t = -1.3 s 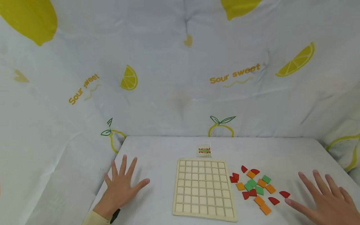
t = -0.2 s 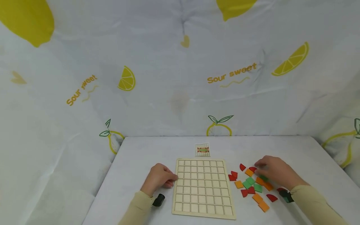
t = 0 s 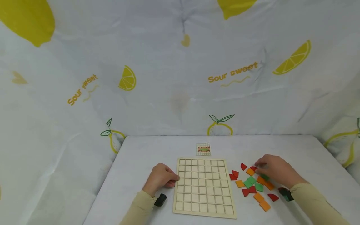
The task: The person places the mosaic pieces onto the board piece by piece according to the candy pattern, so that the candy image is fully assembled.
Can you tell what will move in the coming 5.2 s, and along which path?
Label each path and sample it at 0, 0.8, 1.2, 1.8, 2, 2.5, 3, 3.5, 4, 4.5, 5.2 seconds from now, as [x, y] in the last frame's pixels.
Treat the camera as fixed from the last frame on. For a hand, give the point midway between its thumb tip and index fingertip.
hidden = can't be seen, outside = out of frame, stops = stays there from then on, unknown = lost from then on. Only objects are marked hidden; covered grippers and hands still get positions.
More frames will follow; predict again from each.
red quarter-circle tile: [254, 168] [253, 167] [253, 166] [238, 167] [230, 169] [224, 174] stops
right hand: [261, 171] [260, 170] [260, 169] [243, 170] [235, 172] [229, 176] [227, 178] [229, 176] [265, 184] [274, 210] [270, 211]

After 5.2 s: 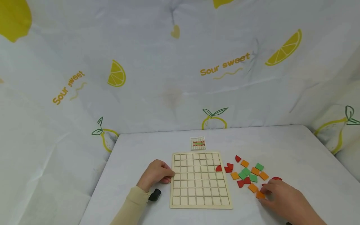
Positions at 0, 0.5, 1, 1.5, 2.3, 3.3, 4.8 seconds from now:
orange square tile: [260, 195] [237, 179] [222, 175] [220, 175] stops
right hand: [265, 201] [242, 184] [226, 179] [224, 178] [229, 176] [272, 184] [269, 179]

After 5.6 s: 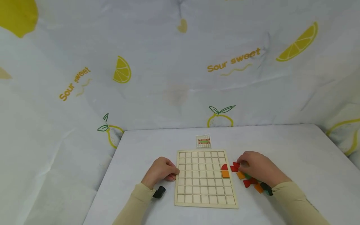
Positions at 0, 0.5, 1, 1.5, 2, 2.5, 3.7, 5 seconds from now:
red quarter-circle tile: [236, 165] [236, 164] [236, 164] [234, 170] [228, 181] stops
right hand: [244, 168] [242, 168] [242, 167] [241, 175] [233, 186] [231, 186] [241, 177] [237, 170]

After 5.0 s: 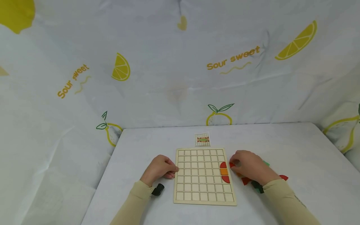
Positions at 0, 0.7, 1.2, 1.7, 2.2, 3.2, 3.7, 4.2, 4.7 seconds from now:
red quarter-circle tile: [232, 164] [216, 162] [214, 164] stops
green square tile: [266, 164] [266, 164] [266, 164] [266, 164] [266, 164] [267, 163] [266, 164] [265, 164] [240, 163]
right hand: [235, 168] [220, 167] [219, 167] [218, 168] [233, 164] [274, 166] [273, 166] [273, 167] [246, 168]

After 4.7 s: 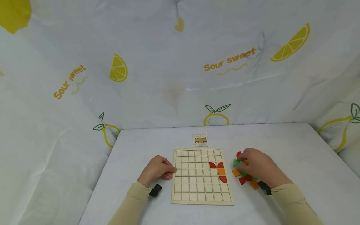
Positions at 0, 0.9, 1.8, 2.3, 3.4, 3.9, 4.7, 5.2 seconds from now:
green square tile: [237, 162] [214, 172] stops
red quarter-circle tile: [242, 181] [242, 181] [242, 181] [242, 181] [241, 180] [235, 178] [215, 178] [214, 179]
right hand: [243, 167] [221, 175] [226, 171] [256, 177] [246, 185] [239, 182] [219, 182] [219, 182]

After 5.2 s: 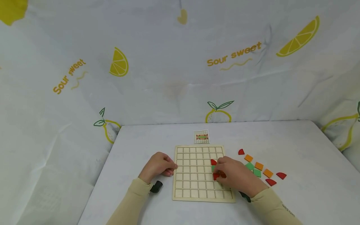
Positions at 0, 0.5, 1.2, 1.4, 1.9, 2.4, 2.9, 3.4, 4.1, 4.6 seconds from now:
green square tile: [250, 166] [250, 166] [250, 166] [250, 165] [249, 163] [250, 163] [239, 160] [214, 165] [208, 169] [208, 169]
right hand: [221, 179] [231, 172] [257, 171] [256, 170] [257, 168] [257, 168] [244, 164] [219, 168] [215, 172] [214, 172]

